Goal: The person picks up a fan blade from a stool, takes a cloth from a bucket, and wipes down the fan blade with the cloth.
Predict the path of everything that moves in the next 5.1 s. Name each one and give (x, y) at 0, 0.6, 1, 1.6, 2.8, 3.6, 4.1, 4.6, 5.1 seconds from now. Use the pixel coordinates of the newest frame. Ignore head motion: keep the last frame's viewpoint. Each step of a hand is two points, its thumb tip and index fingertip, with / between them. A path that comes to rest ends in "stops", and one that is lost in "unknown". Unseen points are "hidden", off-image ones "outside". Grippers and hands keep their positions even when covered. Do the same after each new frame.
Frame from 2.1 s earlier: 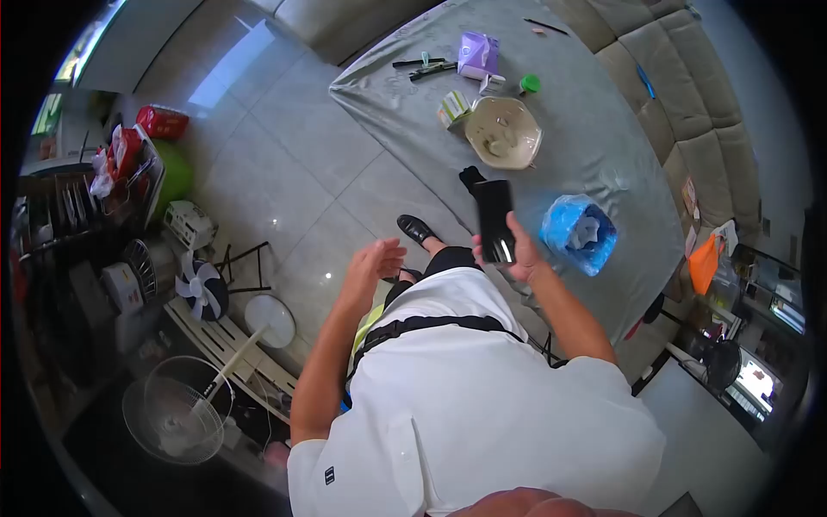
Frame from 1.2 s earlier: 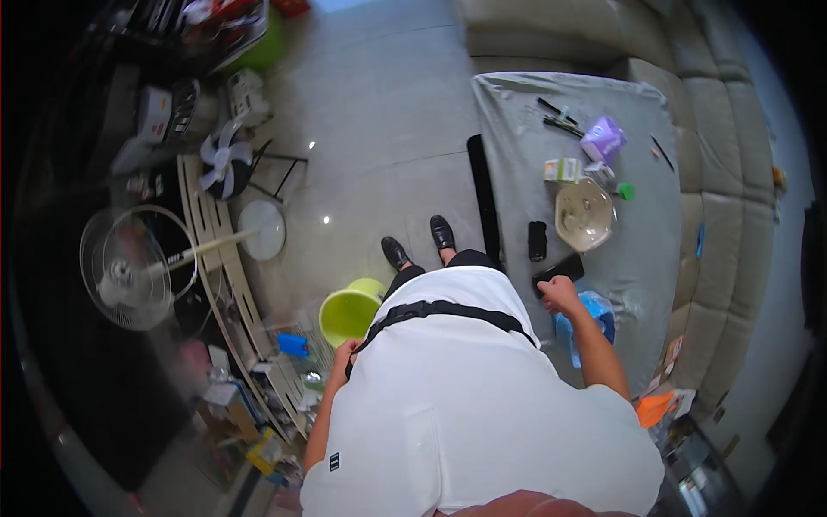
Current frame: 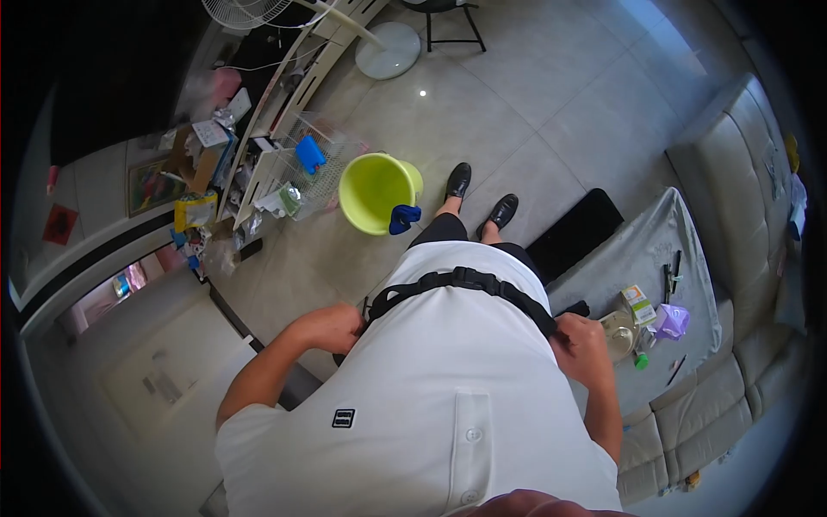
translucent plastic fan blade: outside outside outside outside outside outside outside outside (417, 46)
left hand: (362, 347)/(356, 341) (362, 325)/(358, 321) (328, 281)/(335, 274) (360, 140)/(368, 142) (398, 26)/(403, 34) outside outside outside (401, 54)/(408, 43)
right hand: (557, 338)/(558, 331) (554, 330)/(553, 324) (522, 289)/(517, 282) (481, 137)/(485, 155) outside/(502, 1) outside outside outside outside/(486, 3)

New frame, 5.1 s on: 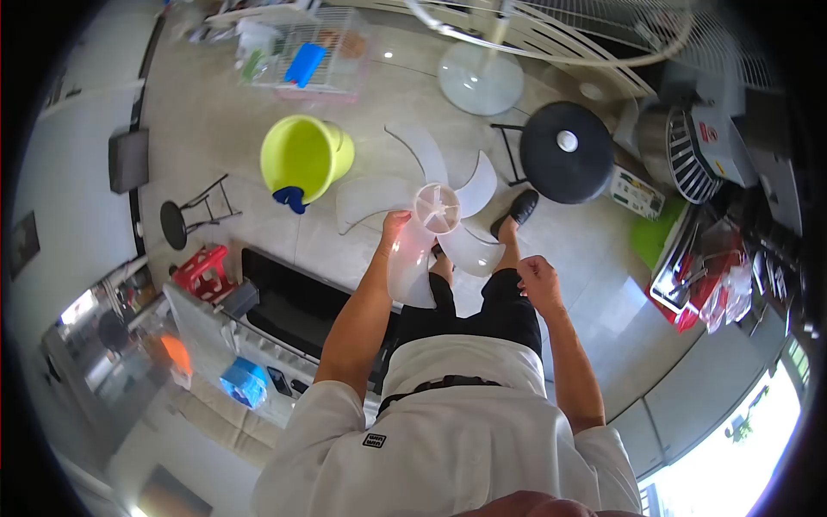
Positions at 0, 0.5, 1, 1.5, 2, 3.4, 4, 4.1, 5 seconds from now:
translucent plastic fan blade: (435, 209) (317, 253) (270, 249) (268, 262) (262, 263) (182, 215) (177, 258) (187, 250) (255, 255)
dark blue cloth: (289, 198) (289, 198) (289, 198) (289, 198) (268, 196) (200, 189) (230, 279) (254, 282) (392, 328)
left hand: (410, 209)/(434, 203) (296, 250)/(306, 240) (255, 256)/(265, 236) (258, 272)/(264, 259) (254, 271)/(260, 259) (159, 212)/(174, 187) (134, 247)/(161, 233) (136, 241)/(168, 215) (174, 247)/(264, 241)
right hand: (522, 264)/(521, 267) (394, 257)/(401, 254) (335, 181)/(341, 186) (292, 197)/(299, 188) (270, 185)/(275, 184) (203, 209)/(194, 195) (238, 292)/(230, 278) (258, 288)/(266, 270) (442, 325)/(423, 290)

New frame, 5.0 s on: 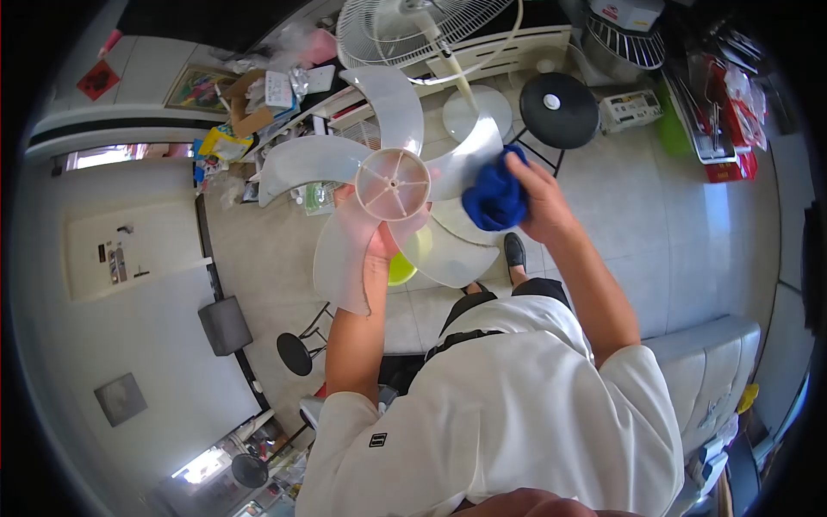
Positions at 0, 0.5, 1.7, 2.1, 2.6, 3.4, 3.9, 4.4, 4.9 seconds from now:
translucent plastic fan blade: (393, 185) (363, 189) (325, 178) (350, 188) (314, 202) (349, 193) (320, 195) (335, 197) (324, 202)
dark blue cloth: (496, 194) (507, 194) (481, 229) (422, 208) (492, 215) (464, 251) (509, 246) (458, 219) (502, 221)
left hand: (343, 176)/(398, 149) (317, 194)/(362, 157) (282, 185)/(320, 155) (315, 182)/(348, 161) (284, 203)/(309, 179) (301, 209)/(335, 168) (282, 211)/(310, 171) (290, 206)/(325, 168) (282, 220)/(315, 181)
right hand: (513, 155)/(496, 158) (511, 166)/(502, 169) (474, 228)/(481, 215) (425, 249)/(421, 233) (481, 221)/(495, 206) (461, 229)/(452, 223) (499, 221)/(500, 226) (459, 226)/(456, 204) (545, 200)/(513, 185)

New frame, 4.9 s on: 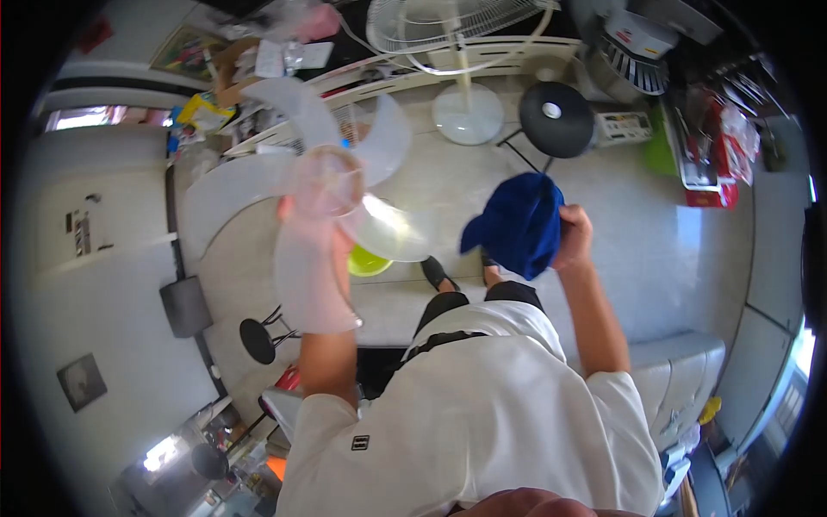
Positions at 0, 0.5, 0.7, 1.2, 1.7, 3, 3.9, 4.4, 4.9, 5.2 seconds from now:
translucent plastic fan blade: (324, 182) (393, 192) (411, 208) (405, 197) (423, 203) (399, 214) (378, 224) (370, 225) (383, 205) (430, 161)
dark blue cloth: (517, 225) (484, 190) (435, 166) (485, 155) (450, 146) (436, 168) (489, 160) (500, 159) (512, 151) (542, 156)
left hand: (275, 198)/(316, 157) (352, 173)/(389, 159) (379, 174)/(412, 155) (403, 189)/(408, 177) (433, 223)/(427, 169) (407, 233)/(440, 204) (376, 261)/(420, 222) (375, 272)/(414, 228) (393, 240)/(435, 199) (369, 231)/(353, 217)
right hand: (561, 208)/(530, 190) (477, 190)/(485, 150) (435, 180)/(443, 140) (481, 148)/(489, 113) (455, 175)/(452, 138) (448, 169)/(452, 135) (479, 148)/(483, 118) (492, 143)/(485, 111) (499, 131)/(501, 107) (538, 126)/(543, 115)

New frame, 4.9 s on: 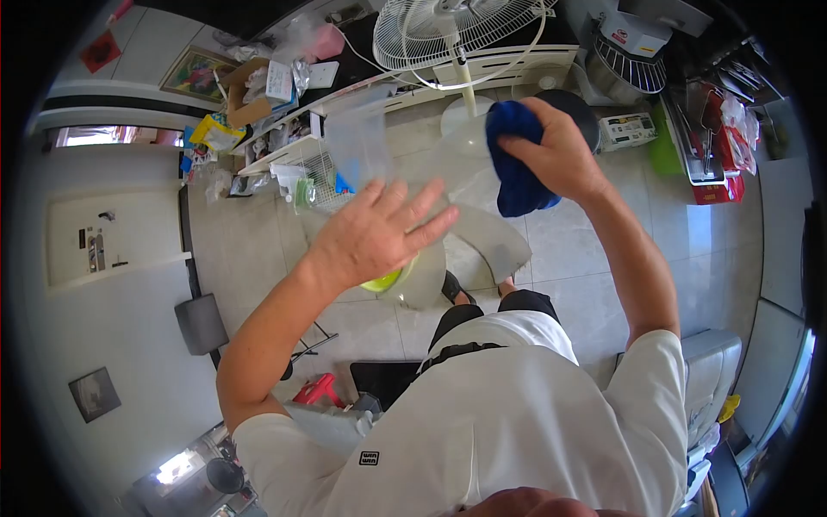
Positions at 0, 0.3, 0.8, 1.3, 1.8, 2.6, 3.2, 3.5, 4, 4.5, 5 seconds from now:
translucent plastic fan blade: (398, 215) (440, 172) (449, 131) (394, 132) (317, 237) (279, 239) (261, 234) (293, 221) (311, 230) (256, 257) (314, 227)
dark blue cloth: (517, 158) (546, 161) (533, 188) (466, 222) (411, 255) (449, 238) (394, 262) (363, 242) (380, 195) (440, 199) (439, 190)
left hand: (409, 248)/(447, 207) (386, 240)/(370, 227) (422, 257)/(426, 246) (445, 237)/(419, 182) (325, 230)/(340, 192) (281, 244)/(320, 213) (259, 244)/(281, 199) (295, 232)/(345, 205) (313, 248)/(359, 216) (242, 285)/(285, 219) (301, 251)/(349, 195)
right hand: (503, 140)/(504, 116) (540, 133)/(545, 122) (540, 148)/(537, 146) (477, 189)/(473, 186) (411, 238)/(417, 224) (446, 209)/(443, 208) (417, 266)/(392, 241) (377, 269)/(361, 238) (381, 227)/(375, 167) (435, 204)/(431, 176) (425, 188)/(423, 157)

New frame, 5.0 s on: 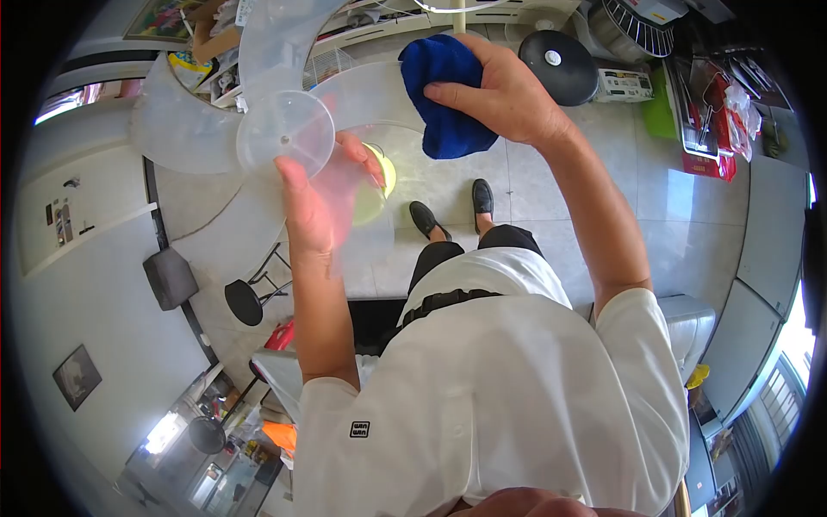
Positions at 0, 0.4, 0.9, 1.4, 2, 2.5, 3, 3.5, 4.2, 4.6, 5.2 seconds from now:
translucent plastic fan blade: (286, 136) (253, 143) (245, 134) (289, 140) (361, 170) (363, 192) (311, 179) (335, 164) (391, 176) (399, 173) (321, 164)
dark blue cloth: (446, 97) (494, 73) (452, 118) (470, 125) (362, 92) (461, 88) (500, 83) (453, 108) (505, 113) (541, 107) (528, 65)
left hand: (268, 164)/(333, 99) (236, 174)/(293, 114) (221, 168)/(288, 95) (273, 161)/(337, 111) (381, 199)/(397, 187) (381, 224)/(396, 210) (333, 202)/(359, 190) (354, 194)/(392, 186) (417, 213)/(446, 226) (424, 208)/(450, 213) (343, 187)/(369, 176)
right hand: (430, 92)/(427, 60) (490, 55)/(481, 38) (438, 117)/(438, 90) (458, 127)/(463, 98) (398, 118)/(360, 67) (464, 96)/(452, 64) (519, 56)/(497, 51) (460, 100)/(415, 79) (481, 86)/(474, 55) (527, 77)/(521, 54) (559, 27)/(519, 19)

